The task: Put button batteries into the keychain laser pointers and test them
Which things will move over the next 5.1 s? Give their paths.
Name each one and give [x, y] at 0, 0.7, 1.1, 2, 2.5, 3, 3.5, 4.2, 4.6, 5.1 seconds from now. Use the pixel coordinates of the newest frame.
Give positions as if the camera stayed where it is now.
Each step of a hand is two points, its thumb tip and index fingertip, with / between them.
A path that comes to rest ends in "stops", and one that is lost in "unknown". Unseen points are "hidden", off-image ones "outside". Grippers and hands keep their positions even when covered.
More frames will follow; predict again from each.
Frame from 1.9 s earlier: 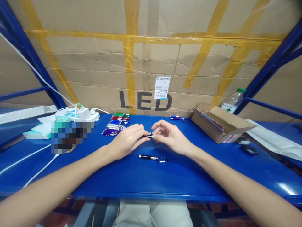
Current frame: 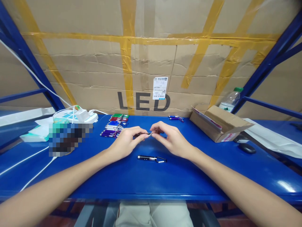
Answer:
left hand: [148, 135]/[149, 136] [148, 141]/[149, 137] [146, 136]/[148, 133] [150, 136]/[149, 138] [151, 136]/[147, 143] [149, 138]/[148, 138] [146, 140]/[149, 136] [148, 140]/[150, 138] [147, 138]/[149, 136] [150, 135]/[147, 140]

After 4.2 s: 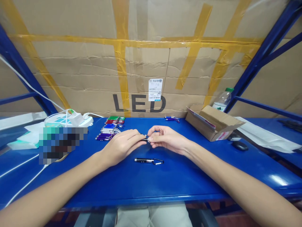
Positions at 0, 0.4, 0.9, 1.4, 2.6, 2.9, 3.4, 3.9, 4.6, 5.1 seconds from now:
black keychain laser pointer: [143, 139] [142, 137] [142, 137] [140, 138] [138, 135] [137, 136] [139, 139] stops
black carabiner clip: hidden hidden hidden hidden [165, 142] [164, 140] [160, 142] [158, 141] [159, 139] [157, 138]
left hand: [144, 143]/[146, 140] [144, 140]/[145, 138] [146, 137]/[144, 142] [145, 140]/[145, 139] [144, 137]/[144, 136] [144, 136]/[143, 136] [146, 140]/[146, 141] stops
right hand: [149, 140]/[149, 135] [148, 139]/[149, 135] [150, 137]/[145, 131] [148, 140]/[147, 131] [160, 133]/[162, 134] [164, 142]/[167, 141] [164, 143]/[163, 143] [162, 143]/[160, 142] [159, 138]/[162, 142] [158, 138]/[155, 139]

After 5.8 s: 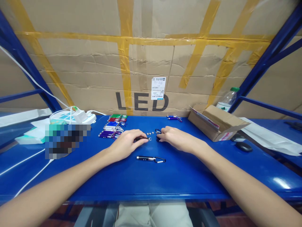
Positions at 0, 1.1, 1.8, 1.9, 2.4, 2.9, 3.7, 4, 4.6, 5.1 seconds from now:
black keychain laser pointer: [141, 138] [141, 138] [141, 139] [140, 139] [141, 137] [140, 133] stops
black carabiner clip: [159, 139] [157, 139] [152, 138] [151, 137] [150, 135] [149, 130] [149, 129] [150, 129] [153, 129] [154, 129]
left hand: [148, 139]/[148, 140] [147, 139]/[148, 140] [149, 140]/[148, 142] [149, 139]/[148, 142] [149, 139]/[149, 140] [148, 134]/[148, 135] [144, 129]/[144, 135] [145, 131]/[145, 131] stops
right hand: [160, 139]/[161, 142] [162, 140]/[161, 142] [153, 140]/[150, 143] [153, 138]/[151, 142] [151, 136]/[153, 144] [151, 132]/[151, 140] [154, 133]/[147, 131] [155, 131]/[148, 130] [156, 126]/[152, 130] [155, 125]/[153, 130]

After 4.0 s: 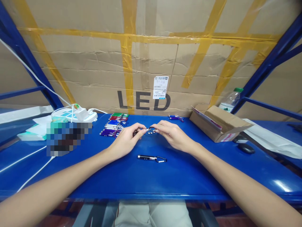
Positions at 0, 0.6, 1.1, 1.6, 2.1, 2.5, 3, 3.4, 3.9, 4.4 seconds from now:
black keychain laser pointer: [140, 131] [142, 130] [142, 131] [142, 131] [142, 130] [142, 130] [143, 132] [145, 143] [148, 149] [148, 152]
black carabiner clip: [152, 129] [155, 128] [155, 128] [156, 129] [156, 128] [156, 128] [158, 130] [159, 143] [160, 150] [161, 153]
left hand: [147, 130]/[147, 131] [146, 131]/[147, 129] [146, 131]/[146, 129] [147, 132]/[147, 130] [147, 130]/[147, 129] [146, 131]/[146, 129] [147, 133]/[148, 132] [148, 144]/[149, 144] [148, 149]/[149, 149] [150, 147]/[148, 150]
right hand: [157, 131]/[149, 129] [158, 126]/[153, 129] [157, 125]/[154, 129] [157, 125]/[155, 129] [158, 124]/[156, 128] [157, 125]/[155, 127] [158, 126]/[157, 132] [160, 143]/[162, 145] [163, 154]/[165, 152] [160, 153]/[163, 151]

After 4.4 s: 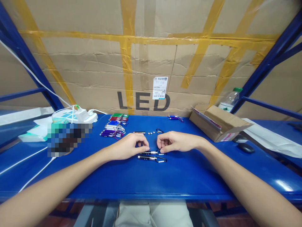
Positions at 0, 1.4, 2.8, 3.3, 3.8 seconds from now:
left hand: [150, 147]/[148, 150] [141, 136]/[145, 132] [148, 139]/[147, 135] stops
right hand: [159, 153]/[163, 151] [156, 138]/[146, 135] [156, 139]/[150, 137] stops

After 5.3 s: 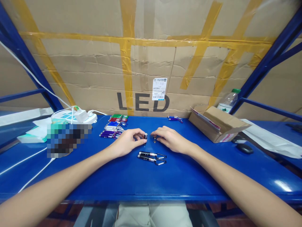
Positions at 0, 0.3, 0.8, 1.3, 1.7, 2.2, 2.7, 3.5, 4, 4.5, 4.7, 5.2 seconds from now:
small silver button battery: [155, 141] [155, 141] [155, 141] [155, 141] [155, 141] [155, 141] [155, 141] [155, 141] [156, 141] [151, 138] stops
right hand: [157, 138]/[150, 137] [157, 139]/[150, 138] [157, 139]/[150, 137] [157, 141]/[153, 139] [158, 133]/[150, 131] [158, 137]/[152, 136] [160, 138]/[154, 136] [161, 140]/[153, 133] [158, 137]/[151, 126] [153, 139]/[146, 125] stops

